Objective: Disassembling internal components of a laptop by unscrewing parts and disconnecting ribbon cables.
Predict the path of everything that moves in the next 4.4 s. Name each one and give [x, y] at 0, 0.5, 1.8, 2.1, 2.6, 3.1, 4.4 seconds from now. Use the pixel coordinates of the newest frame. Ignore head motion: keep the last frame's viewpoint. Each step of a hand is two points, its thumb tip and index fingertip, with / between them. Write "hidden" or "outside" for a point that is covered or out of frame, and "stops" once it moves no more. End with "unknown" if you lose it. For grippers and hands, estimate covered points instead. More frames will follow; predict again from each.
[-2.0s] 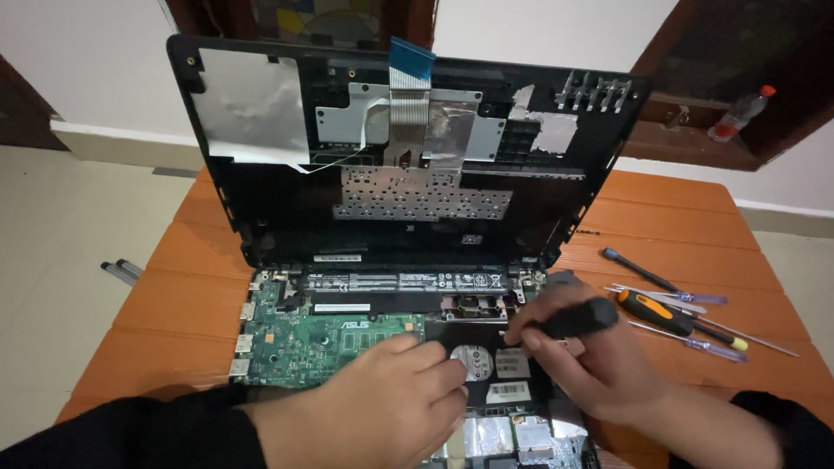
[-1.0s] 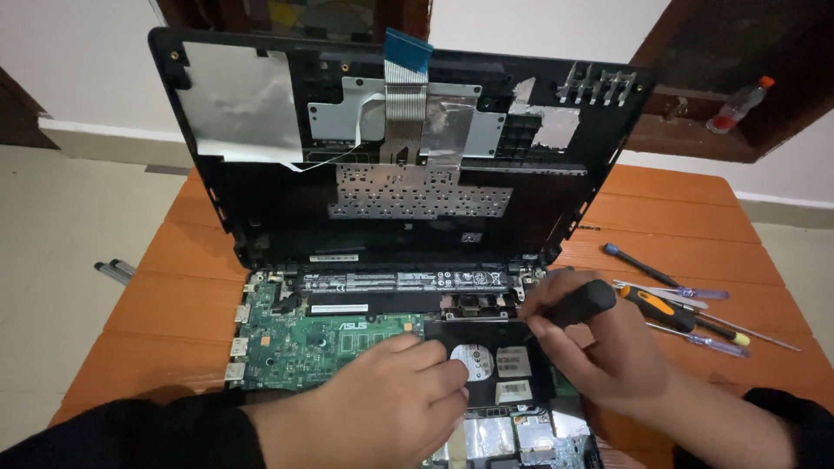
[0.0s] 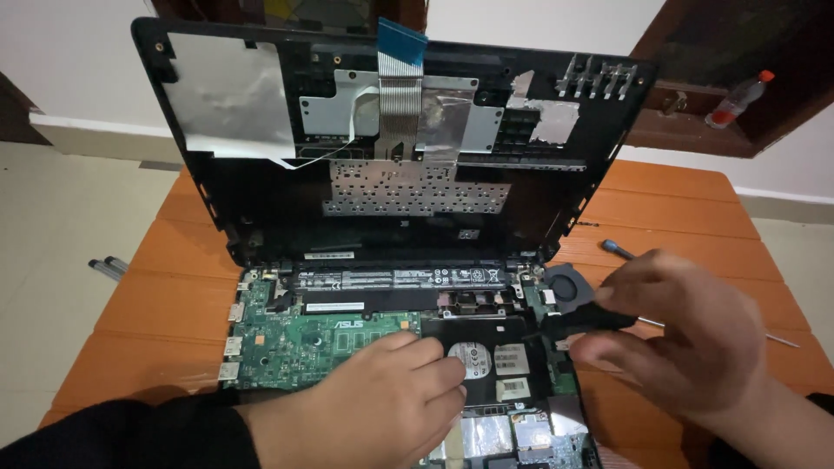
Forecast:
black-handled screwdriver: [573, 323] [603, 309] [604, 304] [601, 309] [605, 314] [604, 306] [636, 311]
left hand: [460, 410]/[448, 404] [460, 405]/[446, 402] [453, 408]/[449, 407] [455, 410]/[451, 404] [454, 411]/[451, 404] [449, 415]/[448, 403] [447, 422]/[474, 388]
right hand: [579, 359]/[608, 298] [614, 315]/[645, 258] [615, 310]/[641, 262] [613, 320]/[638, 273] [617, 325]/[641, 275] [612, 319]/[645, 271] [657, 315]/[698, 272]

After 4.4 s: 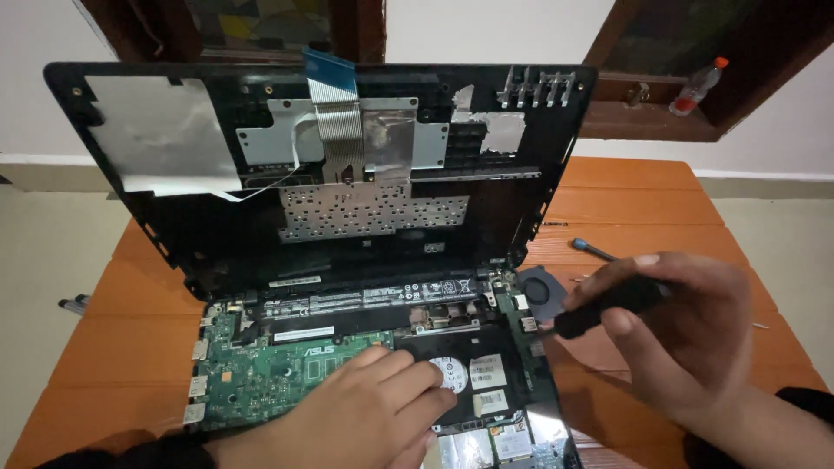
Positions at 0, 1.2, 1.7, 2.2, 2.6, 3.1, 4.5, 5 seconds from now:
black-handled screwdriver: [593, 313] [566, 325] [552, 329] [539, 345] [564, 347] [536, 300] [509, 308] [532, 302]
right hand: [614, 315]/[647, 270] [560, 337]/[573, 286] [551, 331]/[567, 287] [534, 357]/[532, 302] [565, 361]/[581, 299] [530, 301]/[529, 274] [522, 323]/[506, 271] [523, 307]/[545, 276]

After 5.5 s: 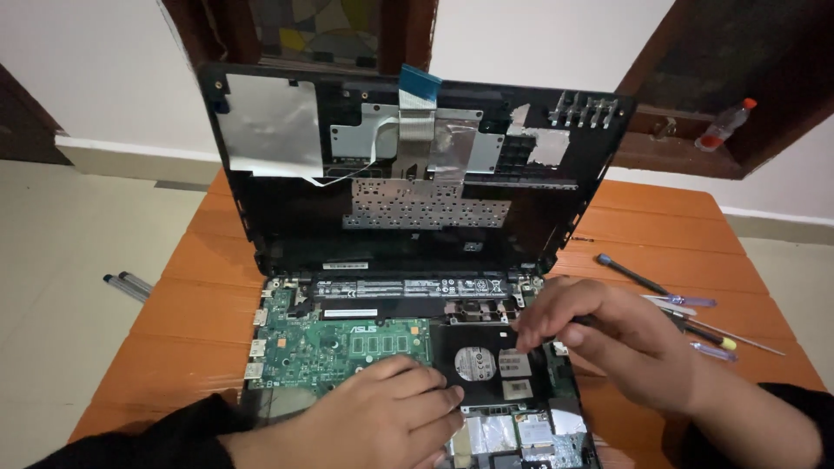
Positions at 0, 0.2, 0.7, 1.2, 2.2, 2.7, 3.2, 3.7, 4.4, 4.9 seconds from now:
black-handled screwdriver: [580, 326] [576, 349] [588, 305] [611, 307] [611, 324] [608, 330] [608, 326] [609, 329] [604, 319] [605, 320]
left hand: [451, 443]/[458, 418] [449, 444]/[458, 417] [447, 447]/[461, 418] [449, 452]/[460, 423] [429, 417]/[443, 404] [355, 297]/[366, 297] [343, 306]/[363, 310] [347, 310]/[355, 318] [340, 299]/[348, 313] [385, 350]/[380, 329]
right hand: [569, 331]/[544, 340] [547, 375]/[535, 361] [598, 308]/[584, 314] [631, 271]/[608, 325] [602, 292]/[611, 335] [597, 299]/[606, 341] [597, 295]/[607, 338] [597, 296]/[607, 342] [595, 287]/[600, 333] [598, 289]/[600, 334]

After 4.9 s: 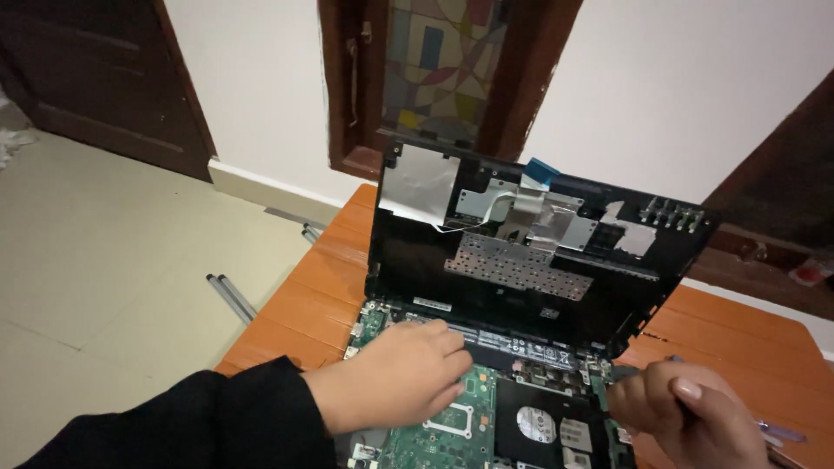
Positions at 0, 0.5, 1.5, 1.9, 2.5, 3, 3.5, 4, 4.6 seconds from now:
black-handled screwdriver: [682, 409] [677, 409] [679, 410] [681, 403] [677, 408] [664, 424] [666, 424] [669, 421] [671, 418]
narrow white ribbon cable: [485, 219] [485, 219] [487, 210] [468, 195] [470, 188] [463, 179] [461, 177] [468, 210] [507, 192]
left hand: [459, 390]/[456, 371] [452, 339]/[444, 341] [453, 234]/[450, 232] [408, 180]/[426, 200] [412, 169]/[425, 189] [413, 160]/[417, 186] [411, 147]/[413, 178] [435, 171]/[425, 172] [456, 197]/[477, 204]
right hand: [677, 377]/[675, 424] [669, 377]/[671, 424] [671, 375]/[674, 424] [675, 374]/[673, 420] [671, 377]/[668, 419] [652, 385]/[667, 433] [657, 384]/[663, 433] [659, 383]/[665, 431] [664, 381]/[667, 430]

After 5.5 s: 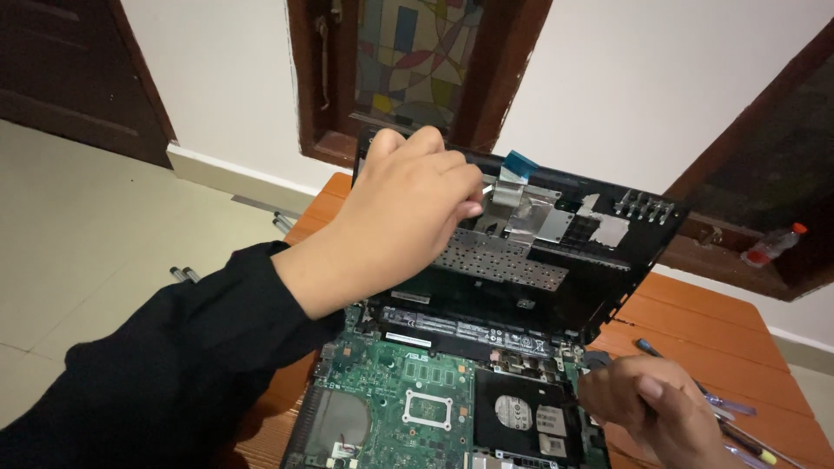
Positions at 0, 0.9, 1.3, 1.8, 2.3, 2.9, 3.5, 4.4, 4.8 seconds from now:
black-handled screwdriver: [645, 406] [643, 406] [644, 405] [644, 405] [642, 403] [644, 405] [644, 402] [661, 381] [617, 340]
narrow white ribbon cable: [486, 190] [483, 188] [472, 187] [458, 185] [444, 173] [441, 168] [443, 158] [449, 207] [449, 207]
left hand: [474, 197]/[460, 209] [456, 190]/[453, 200] [426, 194]/[454, 211] [388, 184]/[458, 181] [420, 158]/[436, 131] [422, 156]/[411, 145] [422, 136]/[387, 123] [537, 319]/[511, 326] [502, 438]/[512, 413]
right hand: [636, 372]/[640, 419] [634, 371]/[641, 415] [635, 371]/[639, 417] [635, 372]/[638, 415] [634, 372]/[638, 417] [632, 372]/[637, 418] [635, 372]/[639, 416] [658, 359]/[656, 401] [644, 332]/[604, 321]

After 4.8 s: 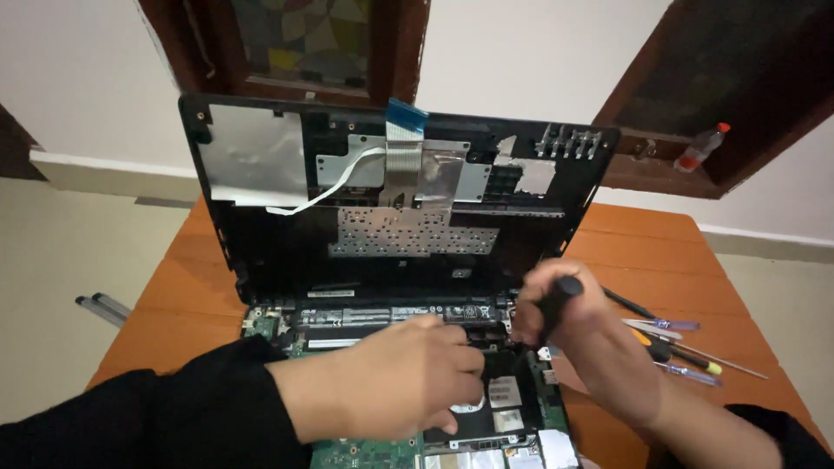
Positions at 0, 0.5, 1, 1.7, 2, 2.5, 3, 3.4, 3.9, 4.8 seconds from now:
black-handled screwdriver: [553, 310] [549, 332] [547, 337] [558, 335] [565, 412] [503, 433] [495, 440] [507, 447] [540, 419] [574, 420]
left hand: [452, 430]/[460, 400] [454, 433]/[449, 393] [454, 429]/[450, 394] [439, 430]/[441, 405] [439, 432]/[435, 403] [440, 428]/[444, 403] [440, 439]/[435, 399] [442, 438]/[429, 404] [436, 437]/[429, 400] [434, 436]/[427, 402]
right hand: [579, 298]/[537, 289] [591, 326]/[531, 306] [563, 338]/[548, 311] [541, 344]/[538, 335] [580, 415]/[565, 388] [496, 455]/[490, 423] [491, 456]/[478, 433] [511, 465]/[502, 427] [532, 431]/[520, 408] [586, 432]/[587, 379]

